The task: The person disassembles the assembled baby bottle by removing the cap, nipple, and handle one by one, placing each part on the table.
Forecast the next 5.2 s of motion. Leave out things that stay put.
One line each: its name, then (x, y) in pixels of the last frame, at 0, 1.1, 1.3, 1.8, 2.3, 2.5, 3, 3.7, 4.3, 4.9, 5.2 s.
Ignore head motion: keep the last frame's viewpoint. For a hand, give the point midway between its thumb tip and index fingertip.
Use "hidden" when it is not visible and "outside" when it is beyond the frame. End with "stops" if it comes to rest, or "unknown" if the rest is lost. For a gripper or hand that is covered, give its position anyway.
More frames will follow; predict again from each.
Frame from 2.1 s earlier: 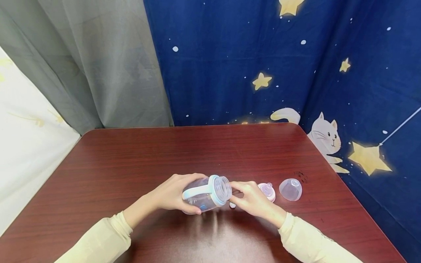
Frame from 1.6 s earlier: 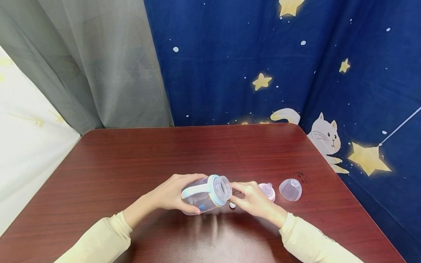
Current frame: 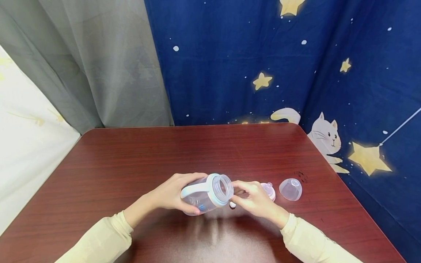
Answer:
white and blue bottle handle ring: (209, 188) (222, 176) (225, 174) (232, 166) (239, 158) (243, 153) (248, 143) (250, 131) (242, 127) (234, 130) (231, 132)
right hand: (223, 194) (229, 185) (233, 182) (240, 176) (247, 168) (250, 164) (255, 156) (257, 142) (250, 139) (241, 141) (238, 143)

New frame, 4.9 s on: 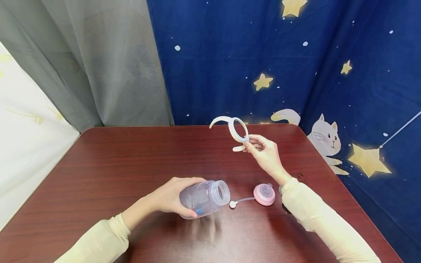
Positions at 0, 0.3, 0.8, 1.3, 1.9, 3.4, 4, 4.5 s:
white and blue bottle handle ring: (235, 130) (232, 132) (230, 137) (227, 145) (226, 149) (225, 154) stops
right hand: (242, 141) (239, 143) (235, 147) (232, 153) (231, 158) (230, 162) (231, 163) (233, 160)

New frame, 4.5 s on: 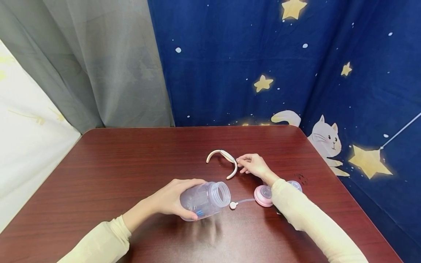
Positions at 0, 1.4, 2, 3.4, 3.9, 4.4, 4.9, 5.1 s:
clear baby bottle body: (205, 199) (206, 196) (207, 194) stops
left hand: (199, 201) (200, 198) (202, 196) stops
right hand: (233, 161) (244, 153) (250, 150) (255, 160) (251, 166) (249, 169) (248, 173) (247, 175)

